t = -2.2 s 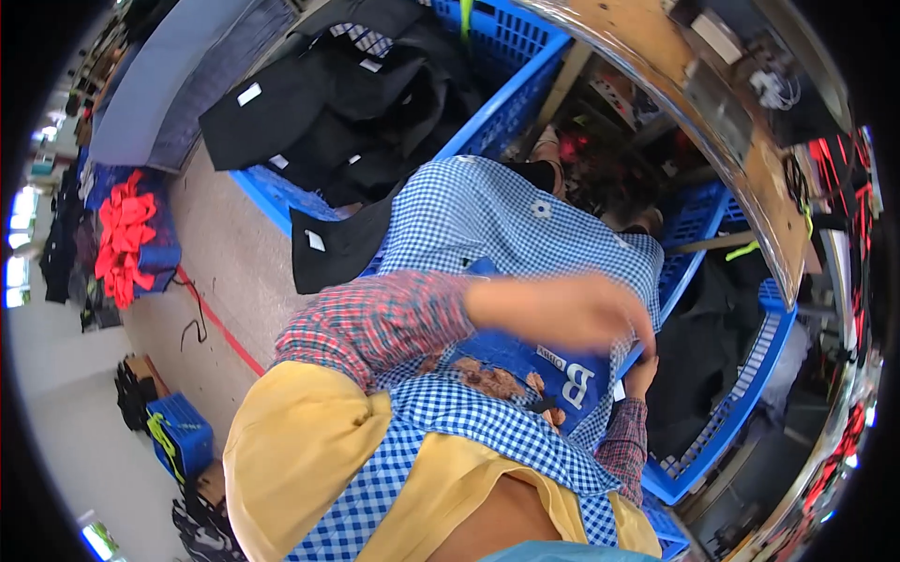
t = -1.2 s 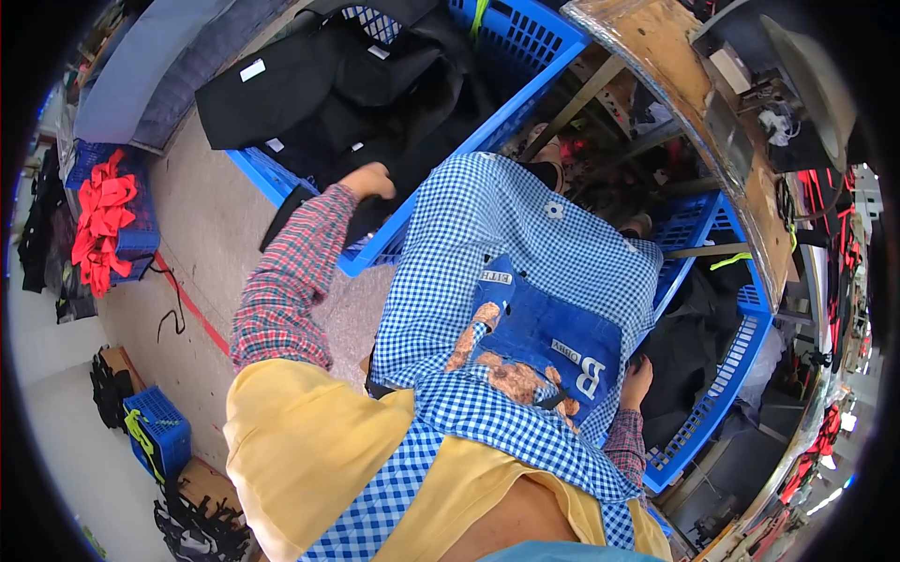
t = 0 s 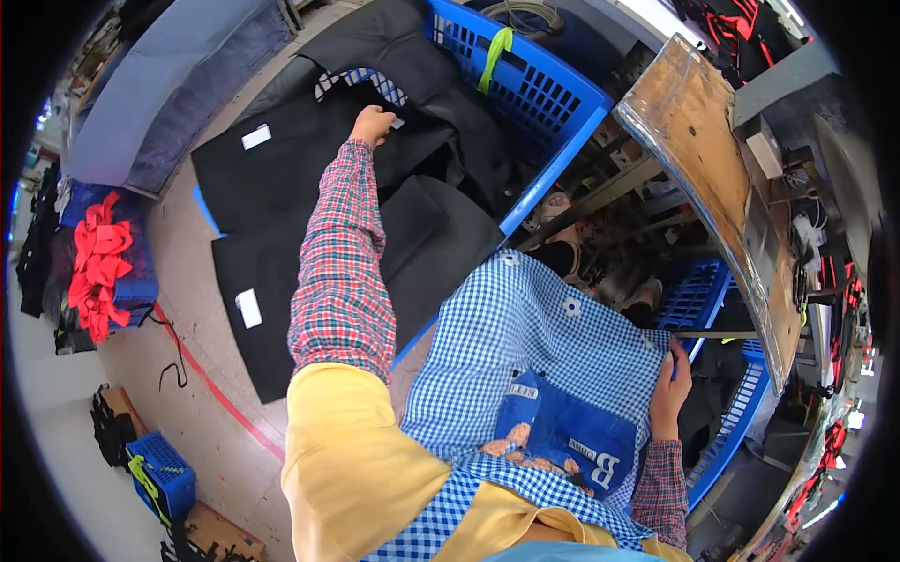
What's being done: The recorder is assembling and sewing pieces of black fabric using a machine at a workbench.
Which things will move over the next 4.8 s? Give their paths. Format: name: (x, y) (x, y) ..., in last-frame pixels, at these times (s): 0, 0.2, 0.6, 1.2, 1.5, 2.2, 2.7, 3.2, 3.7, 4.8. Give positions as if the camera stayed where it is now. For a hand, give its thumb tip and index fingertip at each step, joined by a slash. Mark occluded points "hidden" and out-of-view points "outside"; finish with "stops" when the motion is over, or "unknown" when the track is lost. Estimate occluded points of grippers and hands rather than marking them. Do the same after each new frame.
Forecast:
black fabric panel: (373, 53) (381, 55) (397, 50) (353, 163) (338, 236) outside (616, 412) (629, 295) (639, 259) (624, 232)
left hand: (401, 118)/(389, 111) (422, 102)/(400, 106) (439, 63)/(435, 67) (277, 229)/(261, 216) (260, 306)/(243, 280) outside/(459, 539) (741, 342)/(740, 315) (748, 249)/(739, 228) (751, 217)/(737, 196) (743, 186)/(738, 149)
right hand: (669, 356)/(672, 342) (671, 362)/(673, 347) (668, 359)/(668, 344) (569, 526)/(547, 539) outside (650, 518)/(647, 471) (780, 353)/(764, 313) (772, 256)/(758, 256) (768, 225)/(764, 232) (793, 238)/(790, 247)

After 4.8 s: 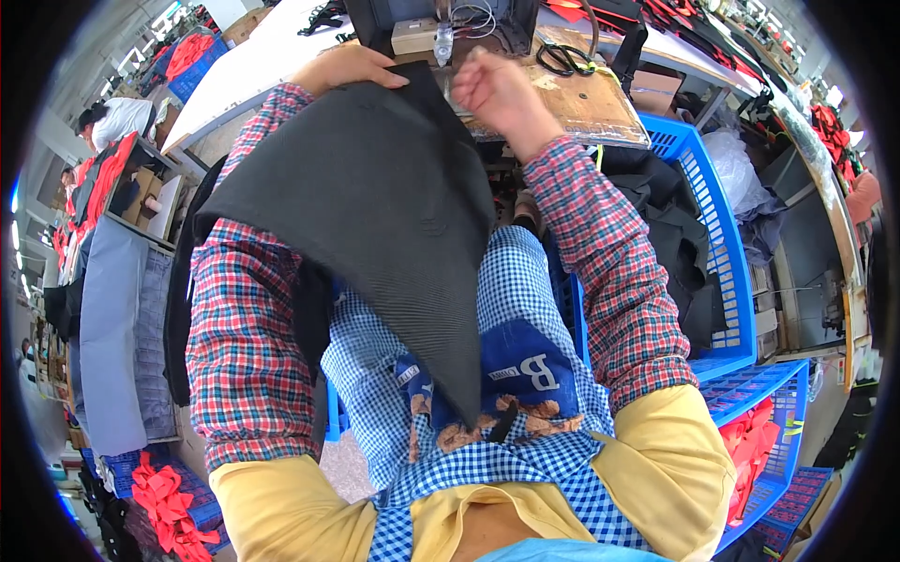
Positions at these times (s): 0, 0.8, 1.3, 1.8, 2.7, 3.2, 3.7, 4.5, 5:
black fabric panel: (373, 211) (569, 271) (504, 366) (602, 328) (546, 157) (548, 146) (551, 138) (608, 306) (608, 306)
black fabric panel: hidden (313, 415) (315, 463) (355, 443) (279, 206) (259, 188) (310, 183) (440, 190) (520, 223)
left hand: (397, 88)/(389, 69) (402, 305)/(379, 286) (401, 402)/(376, 379) (464, 354)/(438, 336) (372, 82)/(376, 81) (375, 70)/(376, 72) (375, 64)/(376, 69) (349, 87)/(342, 77) (340, 273)/(335, 235)
right hand: (474, 53)/(473, 62) (643, 164)/(644, 113) (483, 390)/(488, 329) (594, 309)/(624, 256) (507, 72)/(523, 77) (509, 55)/(525, 63) (509, 49)/(527, 57) (610, 9)/(608, 17) (567, 187)/(527, 132)

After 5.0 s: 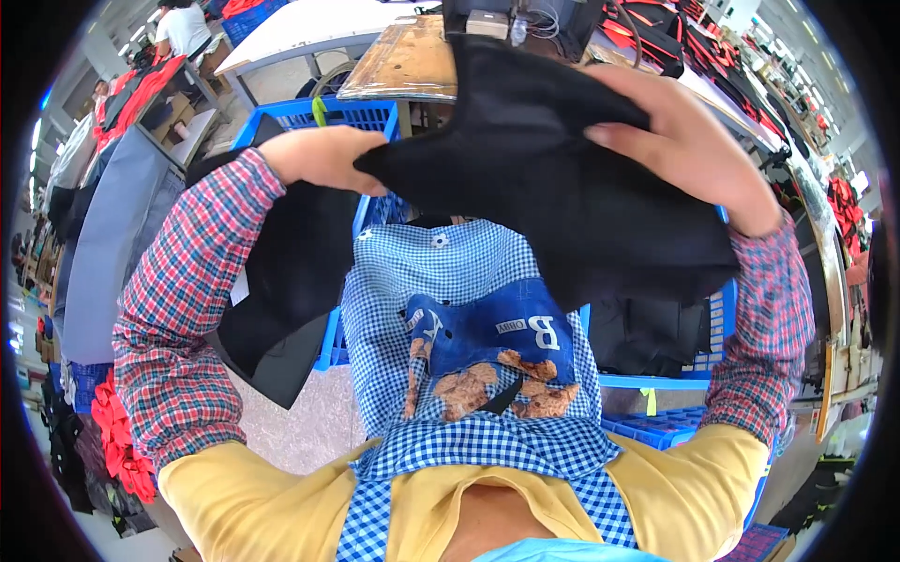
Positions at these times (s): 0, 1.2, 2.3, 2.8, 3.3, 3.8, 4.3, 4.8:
black fabric panel: (555, 176) (553, 294) (561, 176) (577, 161) (580, 153) (578, 154) (579, 157) (658, 256)
black fabric panel: (288, 274) (390, 366) (409, 200) (456, 179) (473, 155) (468, 153) (472, 154) (456, 169)
left hand: (392, 182)/(392, 155) (509, 272)/(485, 267) (479, 128)/(476, 101) (467, 82)/(479, 70) (479, 63)/(488, 53) (481, 61)/(490, 50) (482, 58)/(487, 48) (432, 72)/(430, 50)
right hand: (605, 130)/(583, 88) (448, 414)/(416, 414) (514, 107)/(543, 97) (514, 90)/(544, 84) (519, 64)/(545, 63) (523, 61)/(545, 59) (521, 57)/(544, 57) (663, 92)/(676, 65)

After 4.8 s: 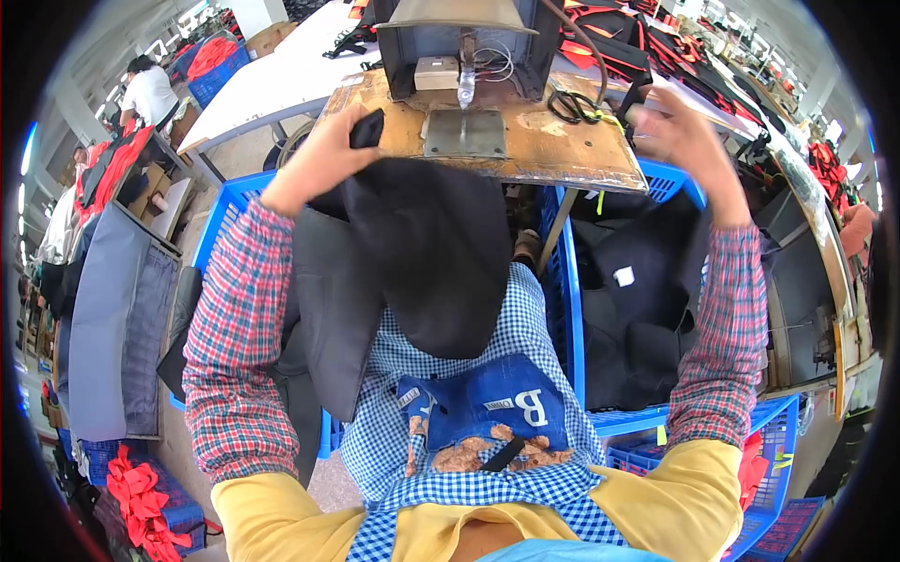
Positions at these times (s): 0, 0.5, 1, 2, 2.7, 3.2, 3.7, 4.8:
black fabric panel: (422, 253) (473, 331) (481, 356) (509, 335) (495, 274) (495, 248) (613, 327) (573, 302)
black fabric panel: (298, 386) (298, 386) (298, 386) (298, 386) (298, 386) hidden hidden (449, 414)
left hand: (379, 150)/(374, 123) (316, 322)/(310, 303) (384, 424)/(386, 423) (398, 324)/(403, 326) (361, 304)/(345, 294) (342, 320)/(318, 277) (585, 325)/(504, 284) (543, 341)/(540, 304)
right hand: (635, 128)/(646, 90) (515, 322)/(503, 287) (528, 343)/(510, 303) (547, 328)/(538, 291) (505, 155)/(513, 121) (543, 166)/(533, 119) unknown

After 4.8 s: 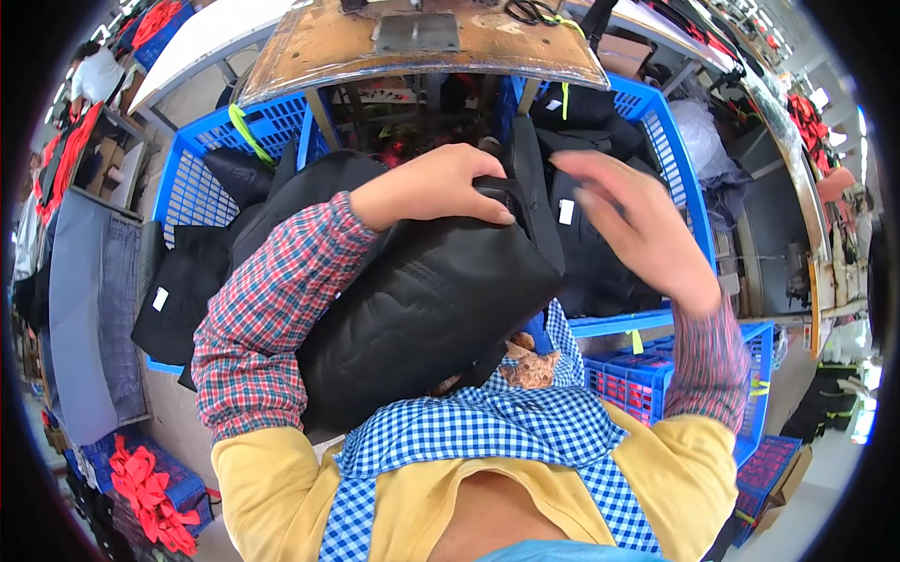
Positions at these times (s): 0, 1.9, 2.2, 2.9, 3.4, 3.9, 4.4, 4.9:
black fabric panel: (537, 197) (483, 48) (483, 43) (563, 174) stops
black fabric panel: (415, 309) (424, 167) (433, 161) (410, 164) (666, 89) (586, 190) (533, 163) (502, 94)
black fabric panel: hidden hidden hidden (271, 218) (318, 211) (348, 291) (324, 244) (340, 193)
left hand: (507, 220)/(501, 188) (395, 26)/(404, 17) (399, 23)/(407, 14) (347, 16)/(344, 1) (432, 124)/(411, 121) (493, 201)/(472, 168) (375, 118)/(399, 104) (362, 42)/(365, 41)
right hand: (586, 200)/(567, 170) outside/(460, 4) outside outside (748, 22)/outside (530, 153)/(540, 101) (498, 92)/(517, 87) (470, 19)/(488, 31)

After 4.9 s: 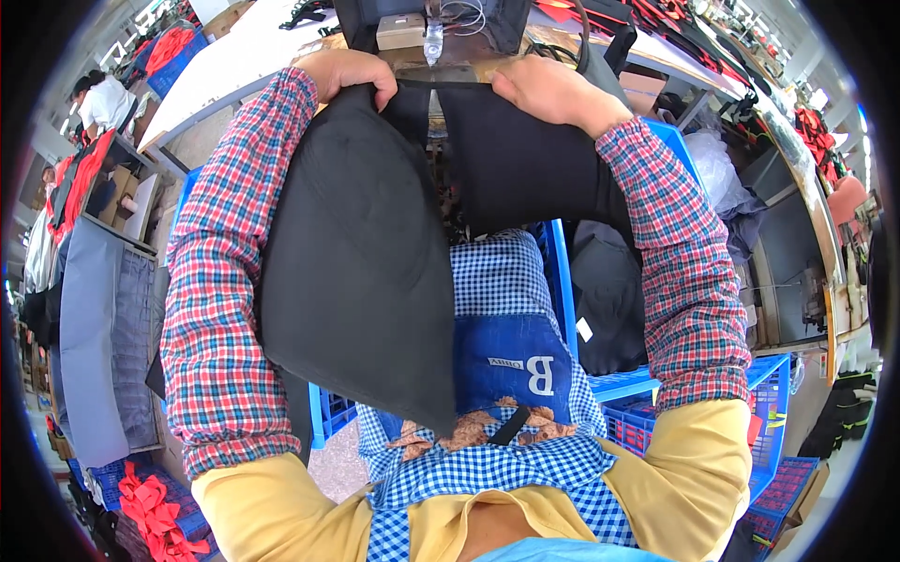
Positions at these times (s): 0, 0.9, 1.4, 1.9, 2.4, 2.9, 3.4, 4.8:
black fabric panel: (527, 162) (531, 125) (523, 130) (528, 132) (599, 263) stops
black fabric panel: (359, 260) (431, 211) (407, 229) (391, 242) (442, 307) (629, 318) (564, 276) (521, 134)
black fabric panel: hidden hidden hidden hidden hidden (435, 459) (429, 376) (370, 225)
left hand: (377, 101)/(380, 99) (374, 78)/(383, 77) (380, 78)/(386, 77) (385, 77)/(392, 77) (536, 122)/(521, 120) (501, 305)/(456, 290) (429, 267)/(429, 214) (396, 96)/(408, 83)
right hand: (493, 76)/(510, 87) (484, 50)/(498, 56) (490, 53)/(503, 58) (512, 55)/(523, 59) (532, 179)/(518, 117) (725, 192)/(738, 137) (519, 225)/(550, 207) (471, 55)/(480, 62)

